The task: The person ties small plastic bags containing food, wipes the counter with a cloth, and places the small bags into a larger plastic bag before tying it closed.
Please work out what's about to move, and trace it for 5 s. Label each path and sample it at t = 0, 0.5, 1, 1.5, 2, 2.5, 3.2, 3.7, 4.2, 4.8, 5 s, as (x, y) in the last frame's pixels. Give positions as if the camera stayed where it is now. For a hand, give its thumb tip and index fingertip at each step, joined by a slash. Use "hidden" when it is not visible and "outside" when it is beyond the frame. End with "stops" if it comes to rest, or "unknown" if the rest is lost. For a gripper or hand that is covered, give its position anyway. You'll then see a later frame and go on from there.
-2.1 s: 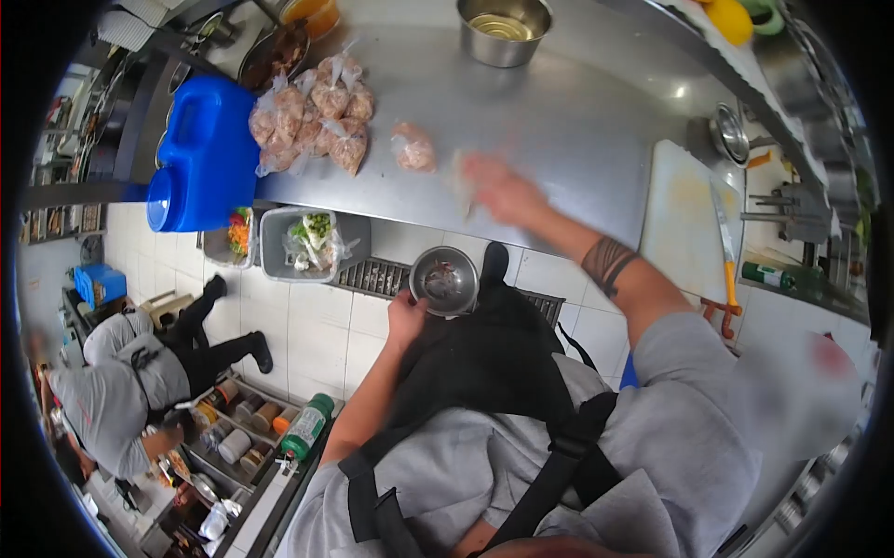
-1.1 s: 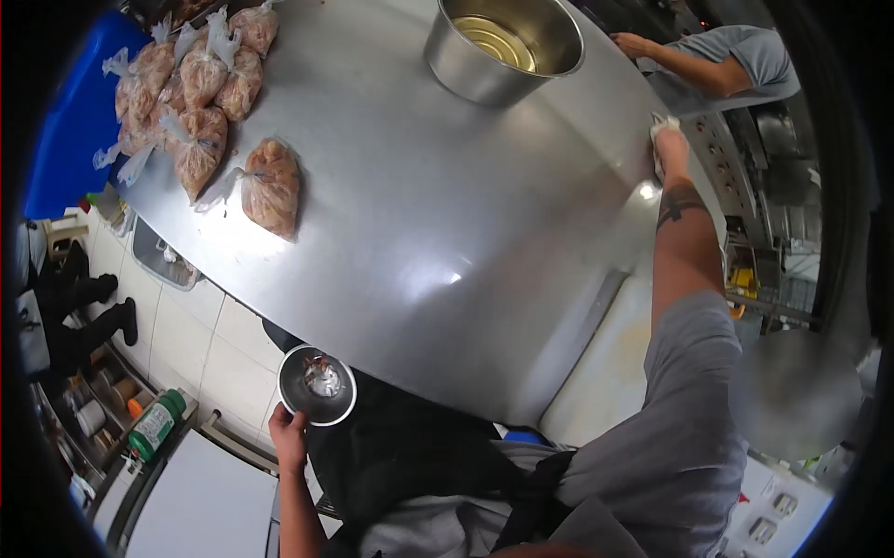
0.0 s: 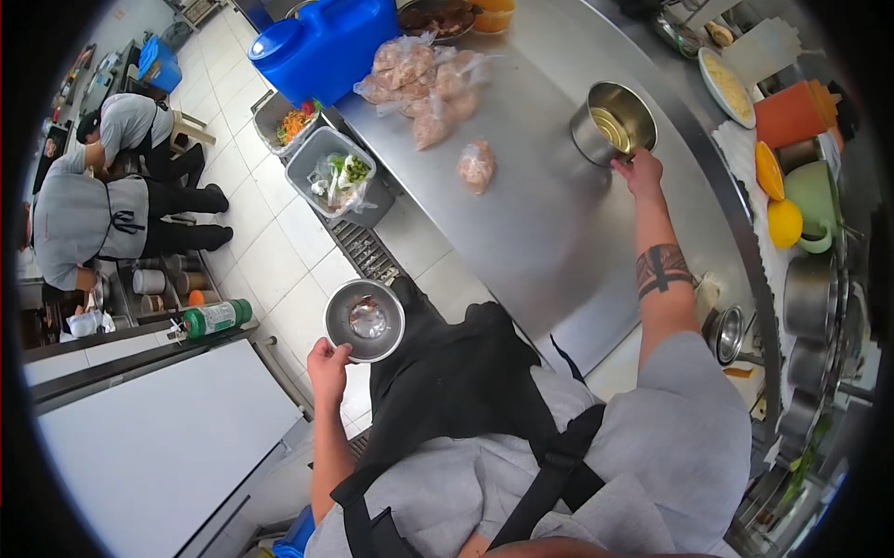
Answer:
off-white wiping cloth: (707, 294) (707, 294) (707, 294) (701, 259) (590, 124) (539, 292) (531, 279) (420, 144) (404, 174) (461, 219) (577, 303)
small steel bowl with scraps: (365, 321) (312, 273) (394, 250) (469, 273) (474, 257) (577, 239) (712, 300) (709, 291) stops
steel pot with oil: (613, 124) (573, 78) (553, 68) stops
left hand: (347, 344)/(342, 351) (295, 294)/(289, 300) (363, 261)/(360, 263) (429, 286)/(430, 283) (437, 279)/(436, 278) (545, 249)/(535, 248) (508, 280)/(521, 262) (427, 164)/(431, 141) (378, 187)/(379, 186) (455, 243)/(475, 222) (541, 289)/(571, 287)
right hand: (629, 144)/(625, 148) (576, 92)/(578, 92) (624, 232)/(633, 225) (677, 254)/(690, 244) (574, 148)/(574, 129) (609, 268)/(601, 267) (704, 309)/(699, 307) (630, 298)/(631, 295) (532, 318)/(533, 316) (505, 260)/(499, 249) (587, 323)/(604, 311)

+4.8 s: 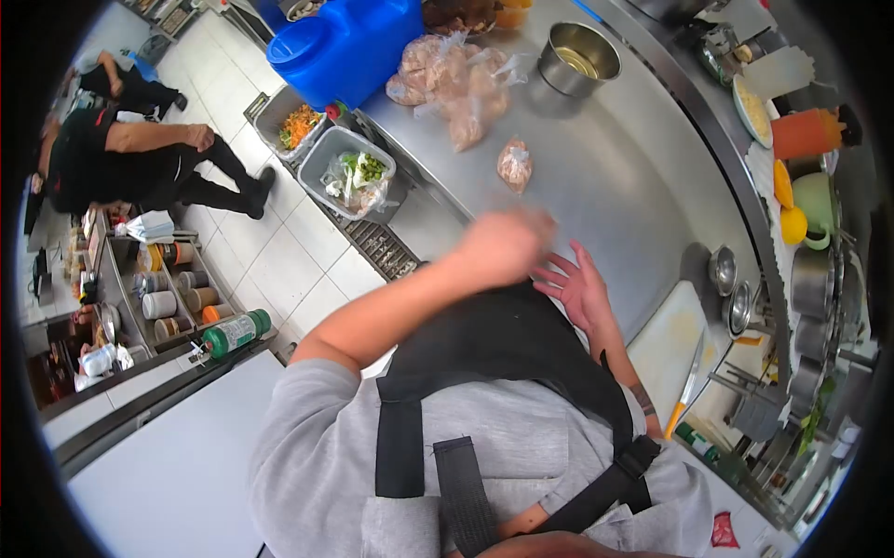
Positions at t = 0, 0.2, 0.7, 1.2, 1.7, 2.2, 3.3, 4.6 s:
off-white wiping cloth: (538, 230) (624, 293) (616, 275) stops
large clear plastic bag: hidden hidden hidden hidden hidden hidden (143, 224) (152, 173)
left hand: (528, 251)/(544, 231) (598, 286)/(624, 282) (424, 332)/(418, 325) (329, 363)/(331, 365) (242, 293)/(245, 298) (183, 271)/(188, 272) (151, 218)/(152, 219) (146, 174)/(148, 171)
right hand: (565, 261)/(555, 250) (631, 309)/(642, 297) (517, 284)/(514, 271) (428, 263)/(437, 260) (347, 215)/(356, 214) (213, 113)/(216, 116) (178, 206)/(184, 207) (150, 174)/(164, 171)

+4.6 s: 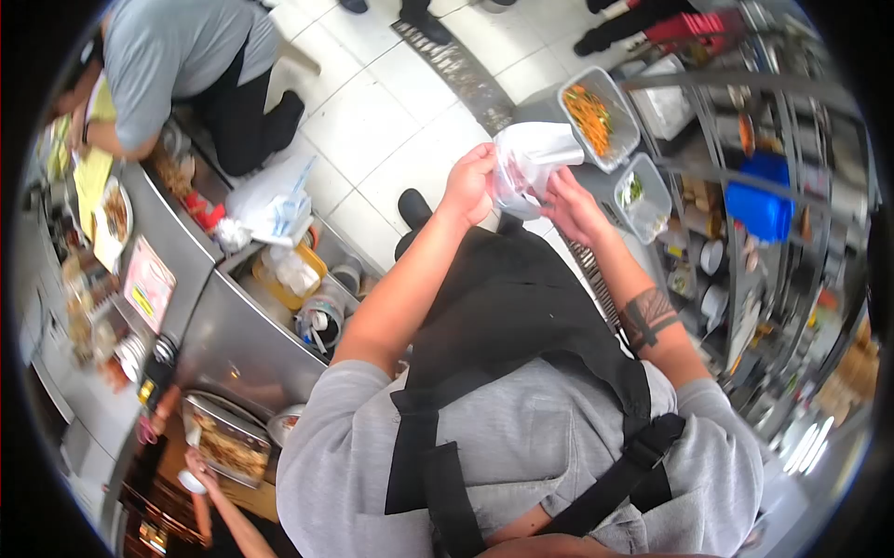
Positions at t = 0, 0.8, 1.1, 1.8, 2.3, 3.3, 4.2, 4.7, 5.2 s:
large clear plastic bag: (531, 165) (678, 309) (693, 338) (728, 349) (736, 332) (742, 307) (753, 285) (764, 275) (760, 275)
small tied bag of meat: (750, 261) (750, 261) (750, 261) (750, 261) (750, 261) (750, 261) (774, 278) (765, 277) hidden
left hand: (496, 154)/(508, 152) (664, 289)/(663, 279) (697, 316)/(692, 311) (729, 344)/(740, 344) (735, 334)/(734, 330) (747, 282)/(746, 286) (752, 289)/(752, 259) (760, 285)/(761, 257) (751, 282)/(753, 256)
right hand: (554, 177)/(546, 167) (689, 336)/(684, 326) (701, 360)/(696, 347) (730, 353)/(729, 347) (734, 341)/(732, 337) (747, 313)/(746, 310) (774, 284)/(775, 277) (779, 273)/(784, 266) (762, 224)/(762, 209)

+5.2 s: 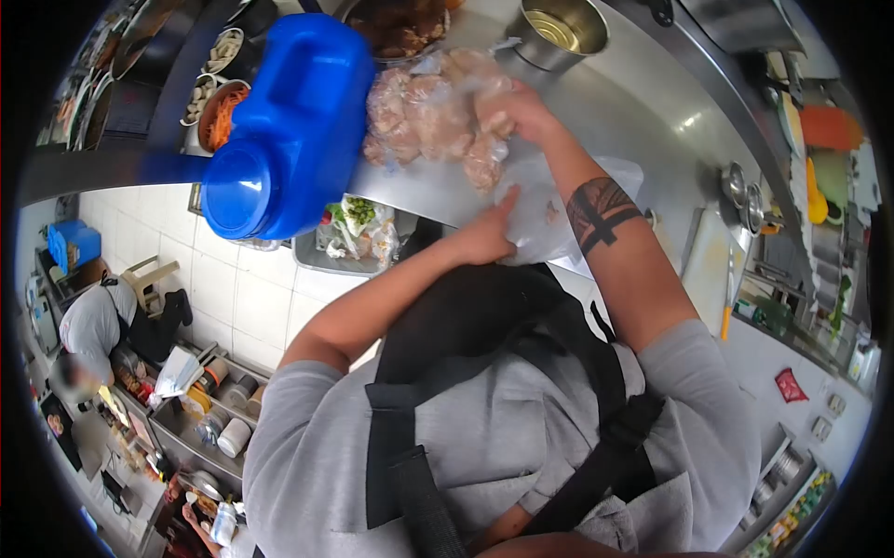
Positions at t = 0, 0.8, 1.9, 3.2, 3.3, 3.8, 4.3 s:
large clear plastic bag: (559, 209) (554, 204) (584, 209) (588, 210) (577, 213) (568, 202) (553, 211)
small tied bag of meat: (494, 109) (556, 198) hidden hidden hidden hidden hidden
small tied bag of meat: (483, 162) (483, 162) (474, 141) hidden hidden hidden hidden
small tied bag of meat: (444, 128) (444, 128) (444, 128) (436, 113) (447, 111) (546, 209) hidden
left hand: (512, 252)/(507, 187) (506, 226)/(507, 157) (511, 255)/(529, 201) (514, 244)/(524, 181) (508, 242)/(512, 177) (520, 226)/(524, 143) (515, 253)/(525, 168)
right hand: (486, 109)/(490, 78) (572, 200)/(579, 172) (451, 165)/(470, 129) (430, 140)/(447, 96) (438, 134)/(451, 96) (548, 224)/(543, 184) (466, 106)/(443, 60)

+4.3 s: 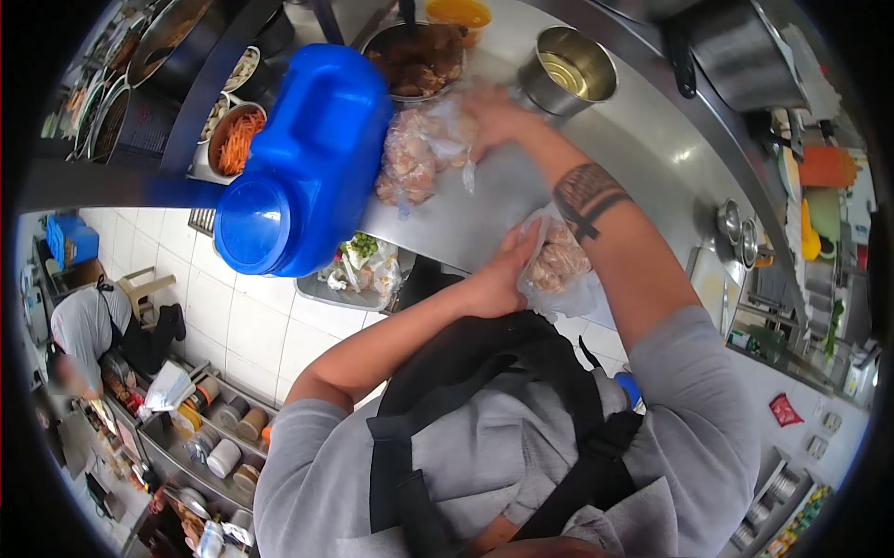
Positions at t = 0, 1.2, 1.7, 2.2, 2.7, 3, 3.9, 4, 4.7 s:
large clear plastic bag: (562, 261) (576, 255) (586, 272) (561, 254) (580, 258) (586, 261) (609, 281) (611, 277) (600, 262)
small tied bag of meat: (482, 106) (565, 247) hidden hidden hidden hidden hidden hidden hidden
small tied bag of meat: (407, 176) (407, 176) (407, 176) (407, 176) (427, 167) (442, 163) (579, 263) (593, 255) hidden
left hand: (523, 300)/(537, 218) (536, 264)/(552, 190) (591, 253)/(602, 166) (451, 197)/(492, 170) (428, 177)/(444, 155) (433, 180)/(442, 164) (560, 277)/(585, 275) (569, 267)/(593, 266) (556, 226)/(586, 215)
right hand: (479, 150)/(458, 101) (565, 273)/(574, 220) (632, 334)/(631, 279) (595, 316)/(596, 278) (604, 344)/(615, 304) (611, 352)/(618, 314) (639, 339)/(637, 323) (639, 336)/(637, 320) (641, 337)/(642, 317)

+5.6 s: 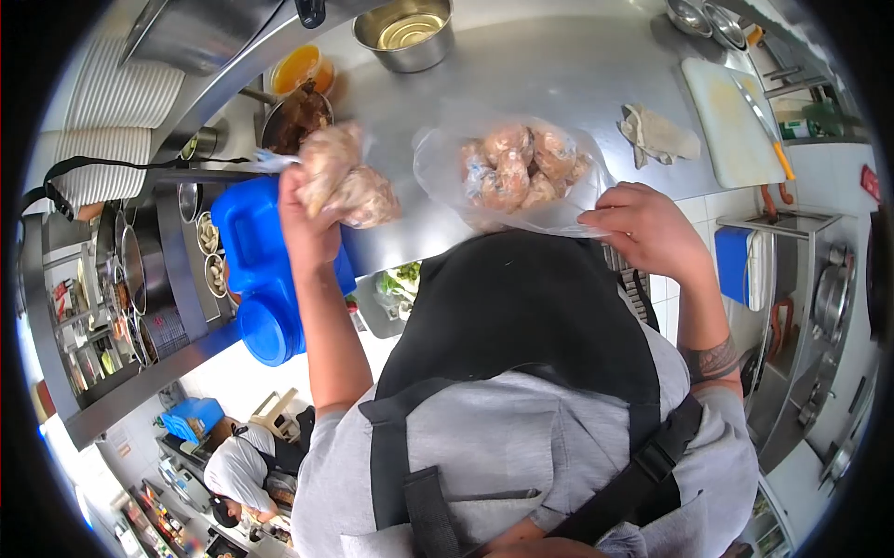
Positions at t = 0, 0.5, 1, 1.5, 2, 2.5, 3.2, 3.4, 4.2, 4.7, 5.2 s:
large clear plastic bag: (514, 173) (561, 183) (503, 190) (467, 218) (484, 227) (479, 232) (476, 212) (480, 211) (478, 203) (476, 205) (467, 211)
pair of small tied meat bags: (346, 177) (537, 169) hidden hidden hidden hidden hidden hidden hidden hidden hidden
left hand: (350, 200)/(320, 168) (512, 212)/(544, 203) (402, 148)/(408, 147) (422, 183)/(419, 158) (478, 248)/(456, 240) (499, 203)/(499, 189) (460, 206)/(457, 158) (479, 222)/(480, 165) (424, 202)/(423, 198) (396, 201)/(402, 196) (405, 203)/(412, 227)
right hand: (610, 235)/(592, 219) (630, 240)/(609, 225) (588, 183)/(589, 181) (480, 132)/(497, 154) (441, 143)/(446, 161) (443, 165)/(462, 174) (485, 177)/(494, 181) (490, 176)/(493, 176) (539, 168)/(542, 165) (548, 154)/(559, 152) (548, 189)/(554, 182)

